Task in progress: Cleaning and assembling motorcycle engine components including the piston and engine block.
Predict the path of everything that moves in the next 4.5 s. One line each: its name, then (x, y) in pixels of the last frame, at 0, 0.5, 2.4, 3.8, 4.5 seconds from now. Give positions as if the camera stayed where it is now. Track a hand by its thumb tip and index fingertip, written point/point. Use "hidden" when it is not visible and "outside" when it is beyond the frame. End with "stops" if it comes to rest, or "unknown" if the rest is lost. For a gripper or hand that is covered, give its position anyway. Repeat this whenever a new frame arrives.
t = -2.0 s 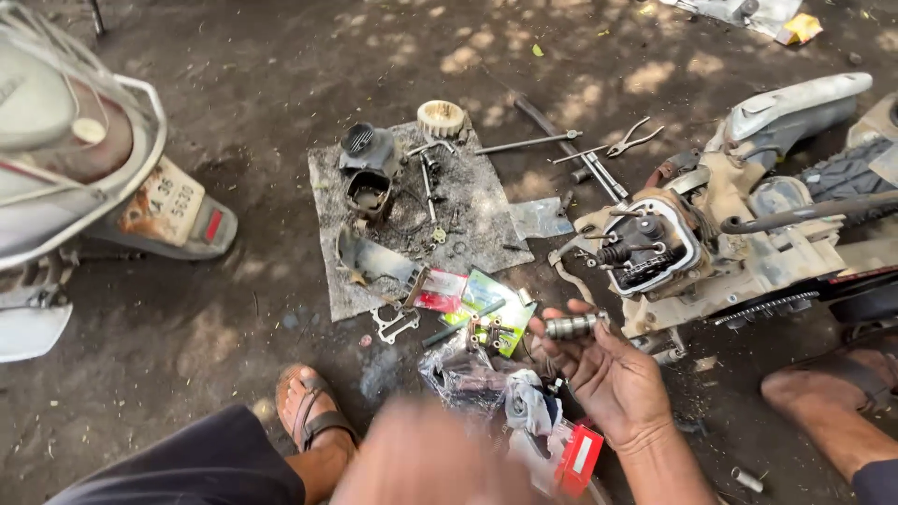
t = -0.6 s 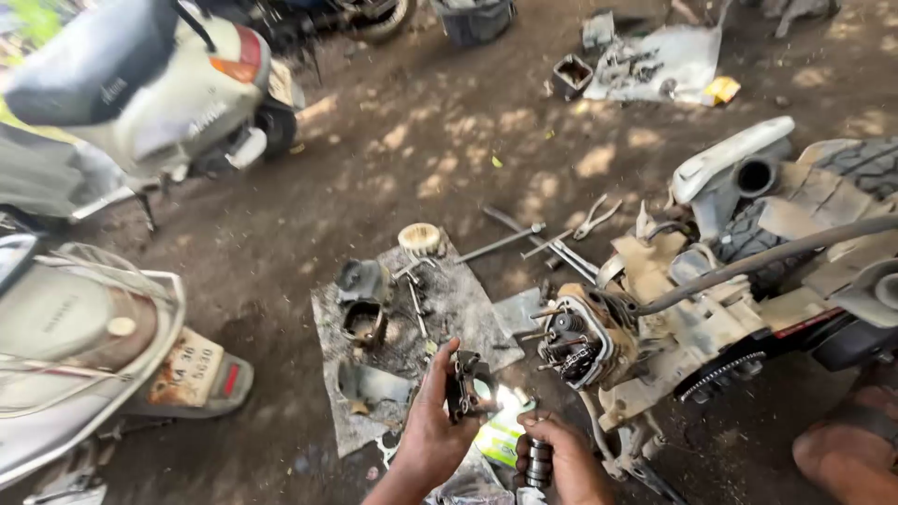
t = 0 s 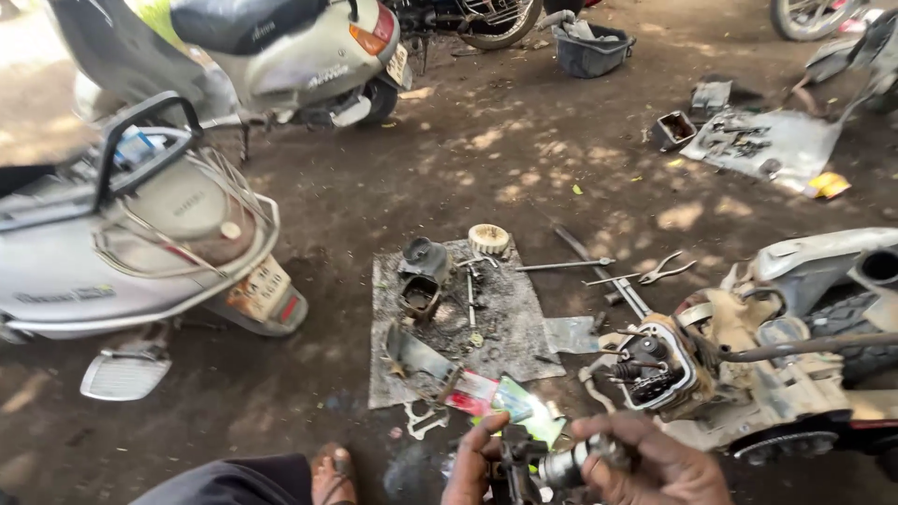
steel camshaft: (578, 462) outside hidden outside outside
dark metal camshaft holder with rocker arms: (516, 466) outside outside outside outside
left hand: (504, 441)/(513, 426) outside/(581, 461) outside outside outside
right hand: (595, 462)/(592, 429) outside unknown

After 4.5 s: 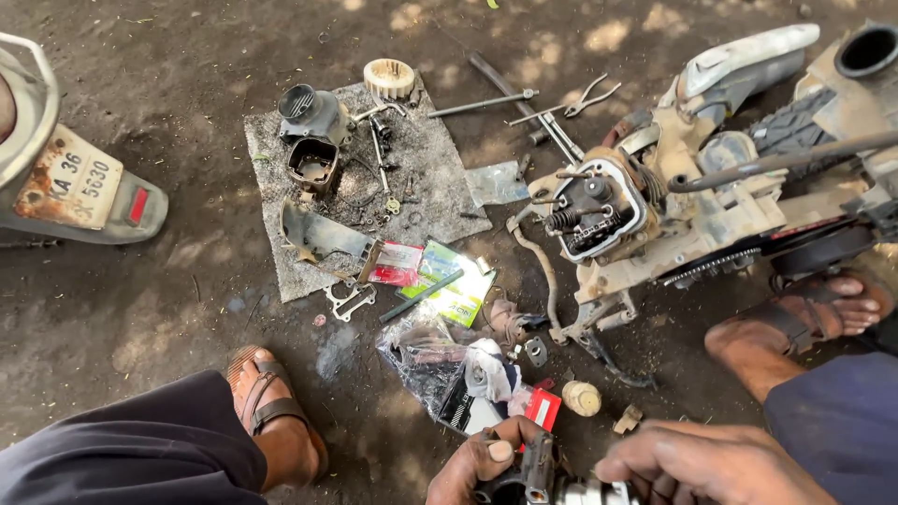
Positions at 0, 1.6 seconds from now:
steel camshaft: (592, 495) (553, 467)
left hand: (506, 443)/(535, 442) (501, 414)/(537, 423)
right hand: (655, 504)/(618, 470) (606, 486)/(579, 437)

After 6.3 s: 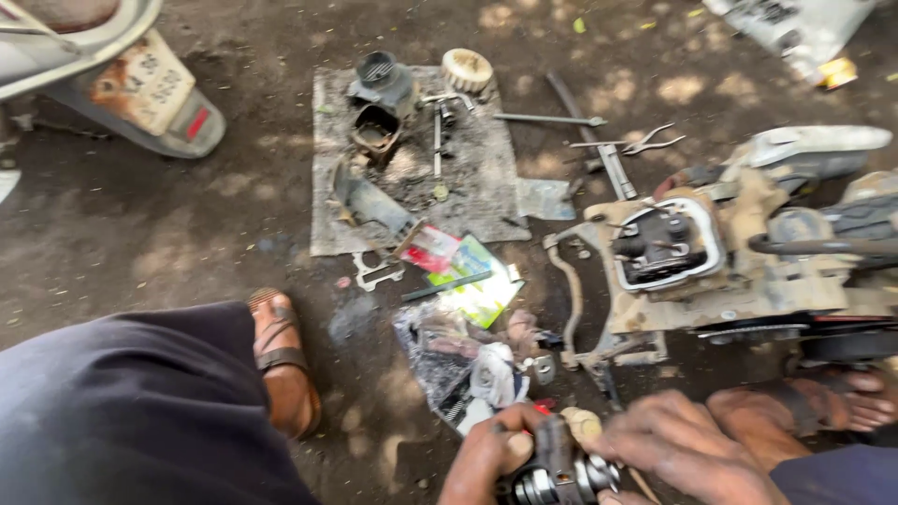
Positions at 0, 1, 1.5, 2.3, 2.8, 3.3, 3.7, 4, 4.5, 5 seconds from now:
steel camshaft: (564, 481) (583, 471) (569, 474) (566, 493) (562, 489) (572, 493) (573, 495) (572, 494) (577, 496) (568, 494)
dark metal camshaft holder with rocker arms: (550, 467) (577, 454) (555, 465) (558, 476) (556, 488) (541, 489) (549, 492) (551, 492) (584, 496) (573, 497)
right hand: (641, 493)/(601, 450) (622, 474)/(607, 436) (599, 494)/(596, 446) outside/(606, 471) outside/(601, 482) outside/(610, 479) outside/(612, 476) outside/(618, 480) outside/(618, 468) outside/(610, 479)

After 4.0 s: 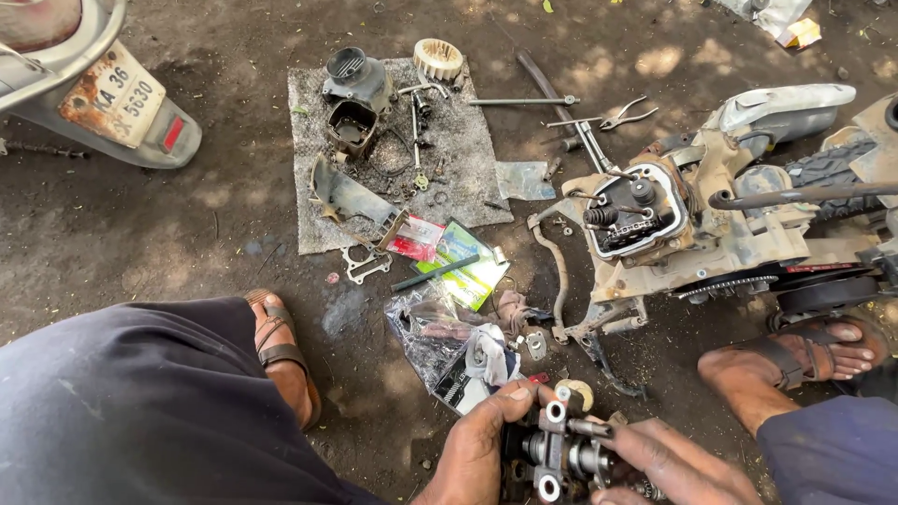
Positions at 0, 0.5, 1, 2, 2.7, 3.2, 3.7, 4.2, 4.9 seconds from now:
steel camshaft: (572, 453) (576, 453) (567, 452) (587, 461) (565, 439) (573, 466) (564, 464) (575, 462) (571, 494)
dark metal camshaft holder with rocker arms: (550, 449) (583, 453) (573, 454) (594, 458) (544, 439) (562, 458) (562, 454) (566, 454) (562, 488)
left hand: (519, 394)/(553, 402) (549, 401)/(559, 402) (524, 391)/(554, 418) (548, 393)/(534, 439) (494, 371)/(535, 391) (525, 455)/(574, 392) (523, 399)/(550, 381) (534, 397)/(541, 403) (534, 427)/(552, 439)
right hand: (611, 496)/(615, 436) (624, 466)/(616, 428) (616, 467)/(608, 437) (628, 465)/(607, 428) (598, 459)/(594, 431) (628, 447)/(625, 456) (633, 485)/(611, 452) (627, 478)/(621, 436) outside/(603, 451)

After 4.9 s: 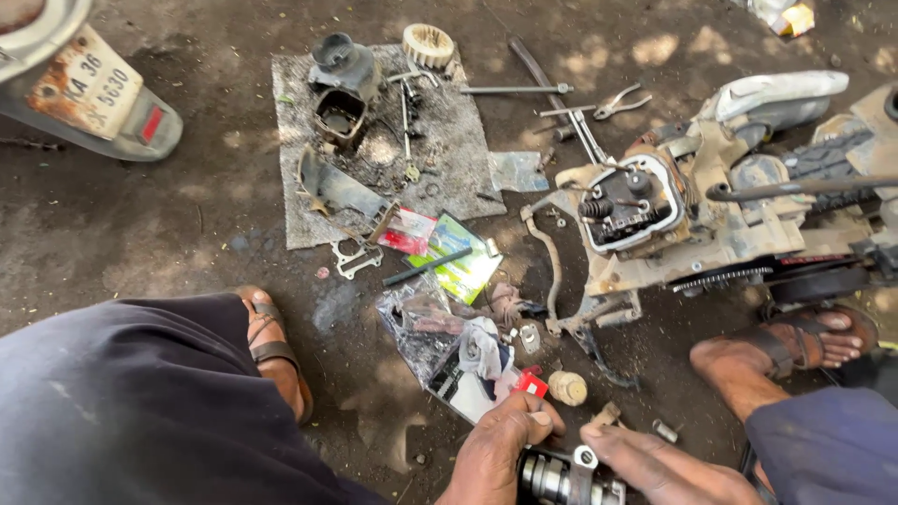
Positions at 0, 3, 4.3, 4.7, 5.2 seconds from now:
steel camshaft: (572, 483) (567, 476) (587, 469) (587, 467) (579, 472)
left hand: (534, 417)/(552, 428) (530, 415)/(546, 422) (537, 408)/(558, 401) (538, 406)/(550, 407) (528, 404)/(554, 418)
right hand: (641, 495)/(605, 439) (640, 485)/(624, 464) (635, 488)/(630, 446) (632, 477)/(623, 448) (620, 498)/(631, 477)

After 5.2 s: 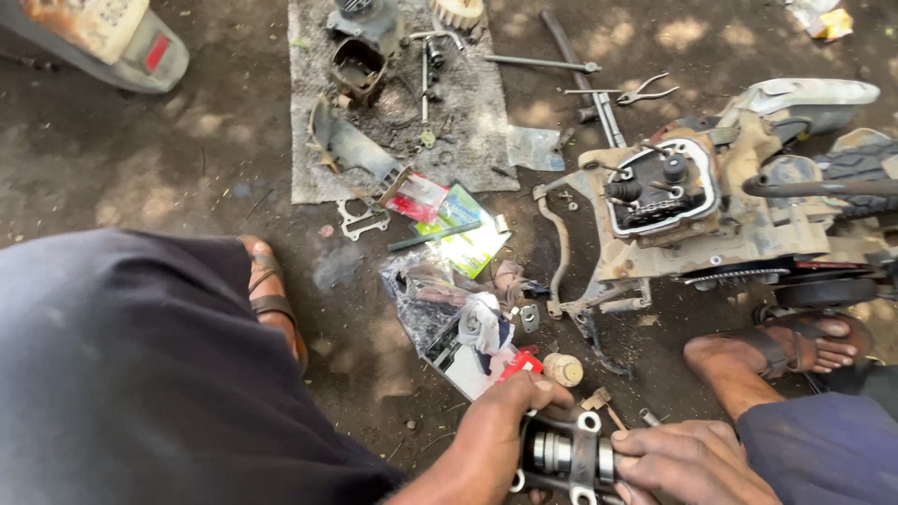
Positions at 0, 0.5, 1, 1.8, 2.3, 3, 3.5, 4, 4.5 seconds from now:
steel camshaft: (578, 454) (562, 454) (571, 463) (562, 492) (560, 481) (567, 478) (571, 478) (571, 470) (557, 461)
dark metal camshaft holder with rocker arms: (564, 454) (545, 453) (554, 455) (582, 470) (572, 466) (567, 467) (571, 466) (567, 463) (551, 452)
left hand: (535, 384)/(559, 399) (528, 394)/(562, 407) (546, 394)/(577, 406) (568, 409)/(619, 421) (547, 409)/(581, 408) (540, 414)/(568, 411) (538, 411)/(568, 413) (538, 412)/(566, 411) (544, 408)/(554, 395)
right hand: (616, 483)/(631, 464) (634, 493)/(619, 440) outside/(619, 461) outside (642, 493)/(612, 466) outside/(612, 466) outside/(620, 466) outside/(615, 460) (586, 496)/(596, 444)

